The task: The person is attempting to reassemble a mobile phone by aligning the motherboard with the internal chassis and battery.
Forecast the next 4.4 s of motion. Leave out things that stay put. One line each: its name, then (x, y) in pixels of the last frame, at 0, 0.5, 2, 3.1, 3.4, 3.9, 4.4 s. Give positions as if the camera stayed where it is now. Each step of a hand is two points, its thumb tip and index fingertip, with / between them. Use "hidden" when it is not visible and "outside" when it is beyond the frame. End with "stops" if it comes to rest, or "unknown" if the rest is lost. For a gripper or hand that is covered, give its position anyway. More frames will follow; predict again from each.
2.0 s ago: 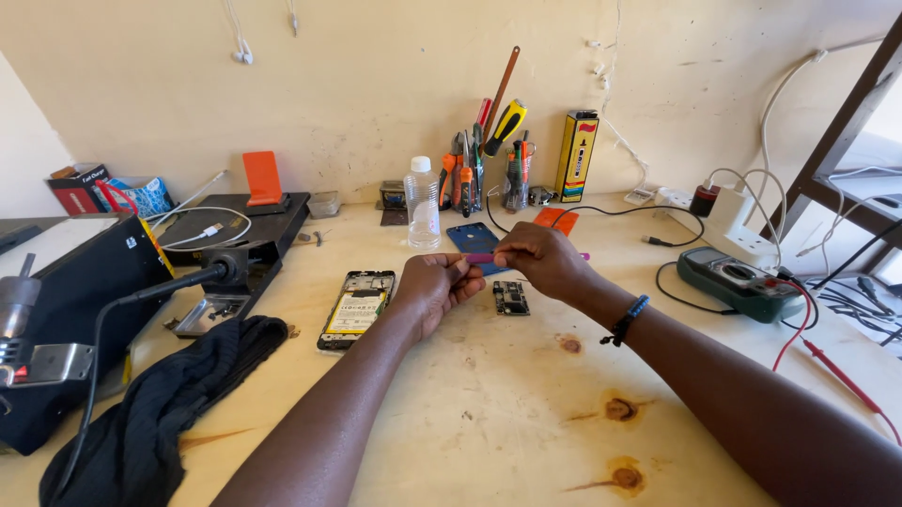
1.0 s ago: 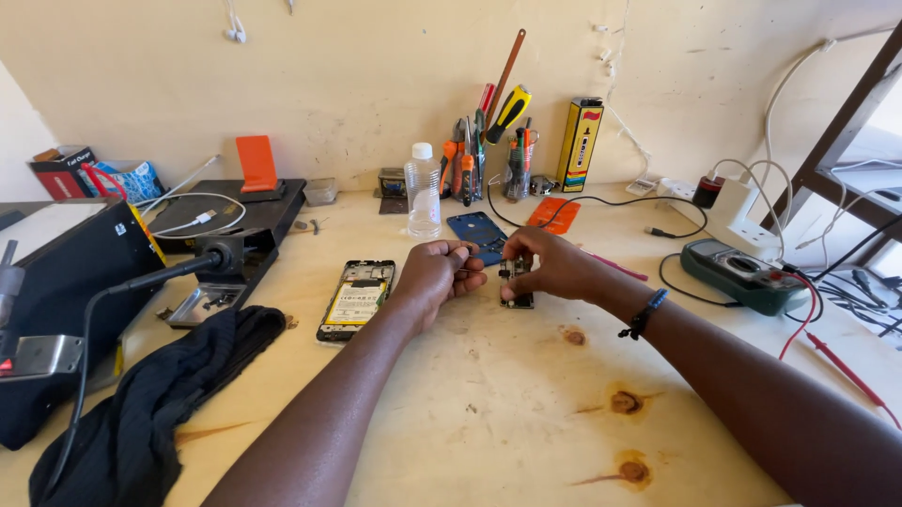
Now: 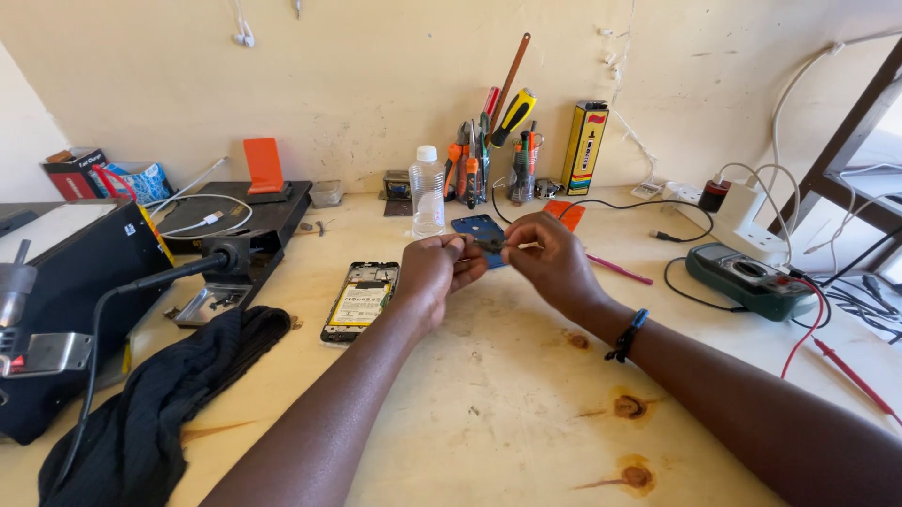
phone motherboard: (489, 245) (475, 245) (495, 275) (490, 272) (486, 269) (490, 276) (491, 280)
left hand: (458, 239)/(471, 238) (456, 234)/(469, 229) (490, 284)/(491, 251) (479, 267)/(477, 256) (467, 266)/(471, 253) (468, 269)/(477, 254) (475, 271)/(483, 255)
right hand: (504, 251)/(511, 244) (486, 271)/(479, 263) (513, 253)/(514, 250) (504, 246)/(501, 239) (505, 255)/(502, 246) (494, 257)/(493, 255) (486, 264)/(486, 252)

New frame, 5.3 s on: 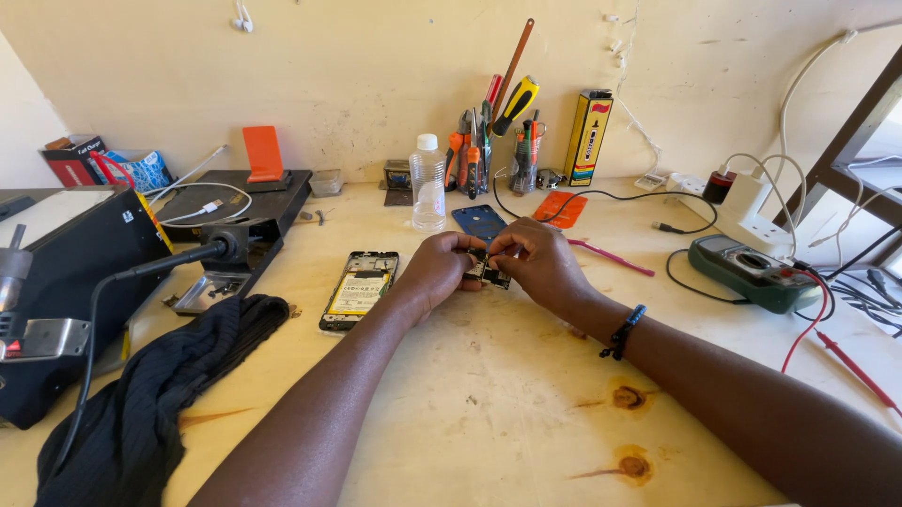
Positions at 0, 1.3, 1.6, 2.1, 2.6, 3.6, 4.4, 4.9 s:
left hand: (475, 260)/(485, 246) (483, 260)/(487, 248) (483, 259)/(489, 246) (485, 253)/(490, 243) (485, 251)/(490, 243) (497, 257)/(502, 239) stops

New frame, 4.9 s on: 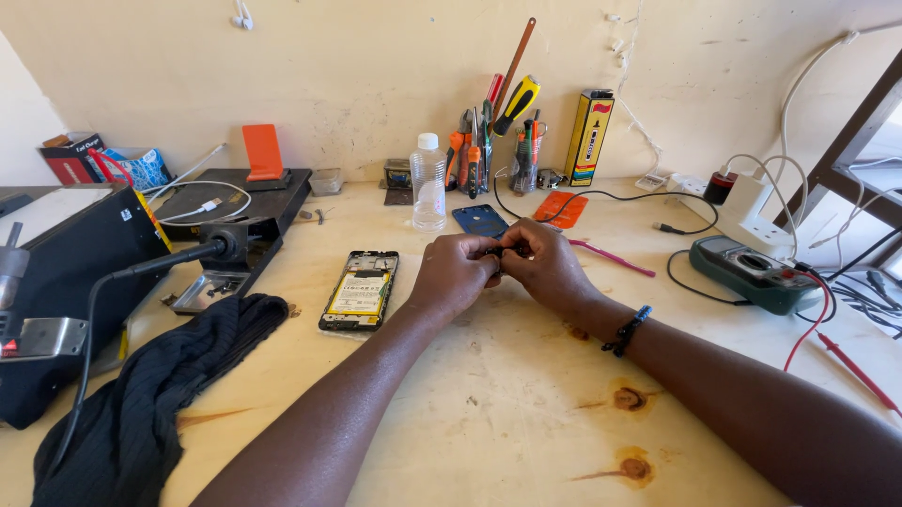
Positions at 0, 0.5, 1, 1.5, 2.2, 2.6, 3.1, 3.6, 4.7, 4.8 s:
phone motherboard: (496, 260) (491, 259) (492, 261) (494, 263) (494, 264) (495, 258) (504, 269) (498, 275) (511, 275) (511, 275)
phone chassis with battery: (361, 290) (361, 290) (361, 290) (361, 290) (361, 290) (361, 290) (362, 293) (380, 298) (466, 267) (467, 268)
bubble wrap sheet: (347, 334) (347, 334) (347, 334) (347, 334) (347, 334) (347, 334) (347, 334) (347, 334) (396, 297) (397, 298)
left hand: (498, 262)/(504, 244) (482, 250)/(483, 241) (482, 250)/(487, 240) (492, 255)/(496, 242) (490, 256)/(495, 244) (484, 245)/(485, 235) (391, 255)/(351, 247) (412, 288)/(378, 264) (481, 220)/(480, 228) (478, 227)/(484, 232)
right hand: (501, 255)/(501, 246) (502, 254)/(498, 233) (501, 256)/(495, 232) (496, 253)/(494, 245) (494, 255)/(495, 247) (505, 250)/(502, 232) (517, 256)/(511, 252) (512, 255)/(506, 253) (510, 231)/(503, 218) (510, 232)/(504, 219)

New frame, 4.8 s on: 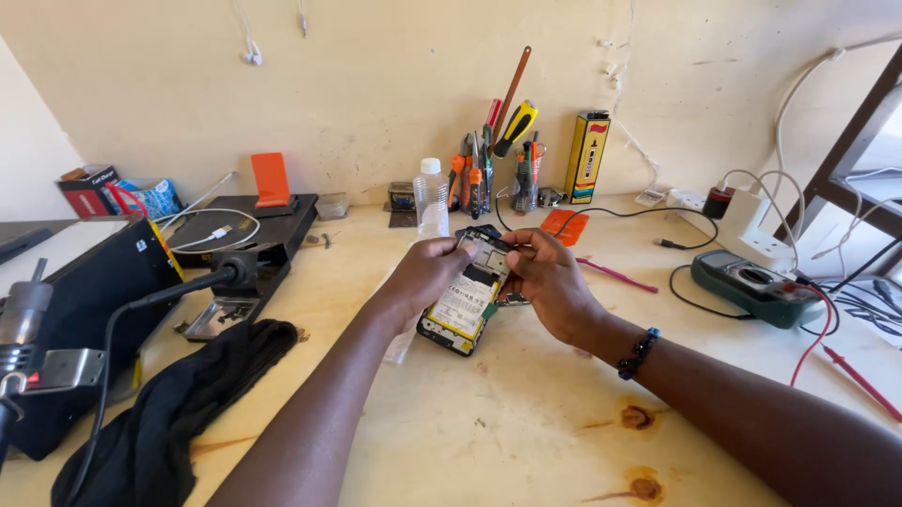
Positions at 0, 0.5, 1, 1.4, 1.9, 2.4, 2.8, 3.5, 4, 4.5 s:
pink toothbrush: (607, 272) (574, 261) (530, 258) (525, 268) (525, 268) (523, 267) (536, 257) (540, 253) (523, 257) (560, 236)
phone chassis with battery: (467, 292) (456, 306) (438, 322) (436, 330) (437, 332) (436, 331) (442, 332) (442, 327) (449, 327) (448, 313)
bubble wrap sheet: (399, 324) (393, 330) hidden hidden hidden hidden (379, 291) (371, 291) (359, 306) (348, 320)
left hand: (477, 252)/(483, 256) (462, 267)/(464, 268) (454, 290)/(469, 275) (453, 300)/(473, 282) (455, 302)/(473, 286) (454, 301)/(472, 286) (461, 300)/(481, 286) (462, 292)/(479, 272) (465, 288)/(479, 266) (458, 274)/(472, 252)
right hand: (509, 254)/(502, 242) (581, 269)/(575, 264) (523, 263)/(511, 257) (513, 275)/(511, 275) (518, 274)/(515, 280) (517, 274)/(516, 280) (533, 264)/(525, 269) (537, 258)/(526, 256) (518, 259)/(506, 263) (553, 239)/(544, 228)

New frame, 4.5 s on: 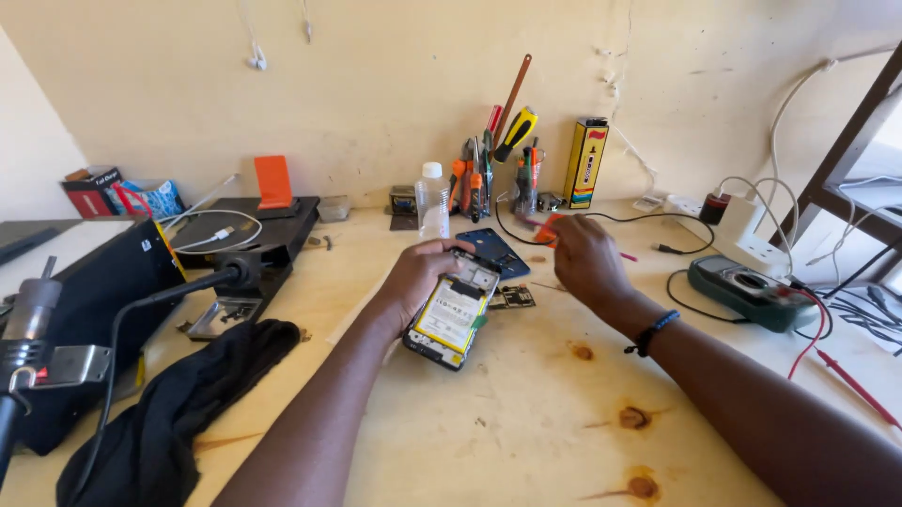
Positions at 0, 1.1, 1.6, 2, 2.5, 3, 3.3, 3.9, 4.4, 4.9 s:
pink toothbrush: (564, 237) (614, 268) stops
phone chassis with battery: (454, 310) (468, 284) (466, 288) (478, 274) (478, 277) (470, 286) (464, 305) (461, 319) stops
bubble wrap sheet: (358, 315) (363, 309) (399, 321) (407, 340) (445, 348) (458, 362) stops
left hand: (464, 273)/(477, 251) (446, 236)/(453, 219) (430, 213)/(452, 219) (437, 307)/(430, 287) (441, 322)/(432, 299) (419, 262)/(427, 269) (427, 271)/(433, 270) (430, 295)/(437, 299) (432, 301)/(435, 297) (434, 316)/(435, 302)
right hand: (556, 240)/(547, 230) (489, 287)/(482, 258) (488, 293)/(477, 265) (497, 282)/(487, 256) (496, 282)/(485, 258) (491, 287)/(480, 264) (485, 303)/(476, 286) (491, 296)/(483, 294) (520, 304)/(516, 285) (507, 308)/(509, 290)

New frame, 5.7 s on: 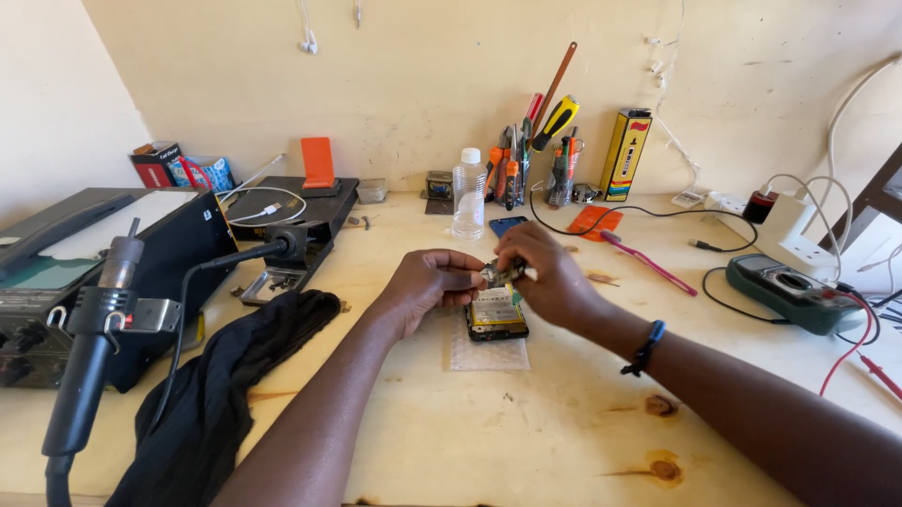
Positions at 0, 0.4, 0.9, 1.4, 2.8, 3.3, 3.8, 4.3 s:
phone motherboard: (500, 273) (511, 264) (498, 266) (503, 265) (498, 265) (499, 264) (495, 255) (500, 250)
right hand: (506, 272)/(500, 268) (517, 263)/(517, 255) (492, 285)/(489, 252) (492, 292)/(495, 246) (499, 305)/(495, 238) (497, 303)/(496, 236) (502, 243)/(492, 250) (504, 250)/(503, 250)

